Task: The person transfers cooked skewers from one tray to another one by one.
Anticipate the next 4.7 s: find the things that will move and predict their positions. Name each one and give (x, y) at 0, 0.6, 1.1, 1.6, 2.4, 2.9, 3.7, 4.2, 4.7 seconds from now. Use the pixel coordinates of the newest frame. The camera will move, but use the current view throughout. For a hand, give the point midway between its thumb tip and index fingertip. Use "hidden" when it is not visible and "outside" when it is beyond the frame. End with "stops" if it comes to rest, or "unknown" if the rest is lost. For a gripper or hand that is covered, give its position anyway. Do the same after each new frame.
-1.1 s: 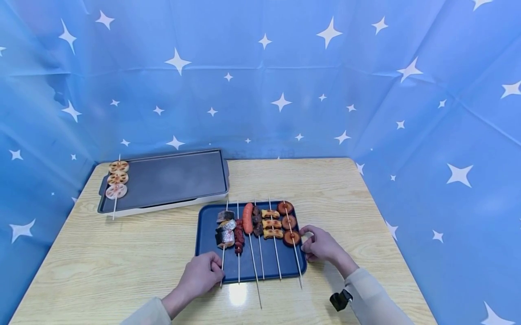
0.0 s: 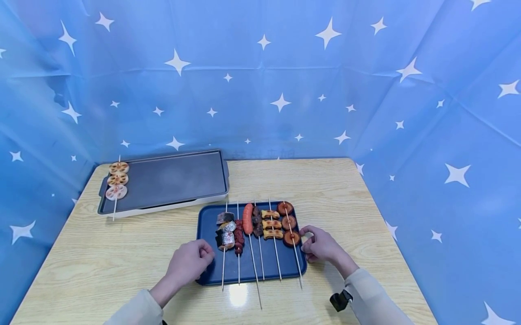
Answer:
lotus root skewer: (118, 180) (118, 180) (118, 180) (118, 180) (118, 180) (118, 181) (117, 175) (129, 167) (162, 171)
left hand: (219, 256) (190, 222) (161, 209) (120, 212) (117, 217) (121, 219) (125, 216) (142, 213) (168, 221)

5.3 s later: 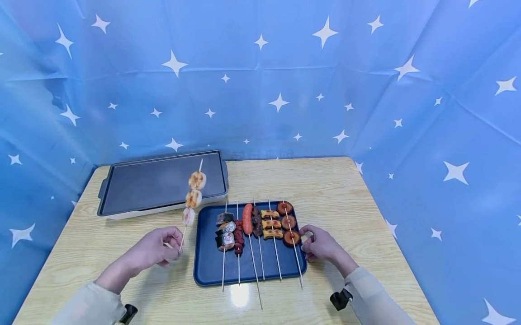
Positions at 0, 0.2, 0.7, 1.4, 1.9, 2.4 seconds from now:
lotus root skewer: (194, 199) (200, 210) (200, 232) (201, 238) (206, 234) hidden
left hand: (186, 252) (183, 263) (173, 280) (179, 288) (196, 283) unknown

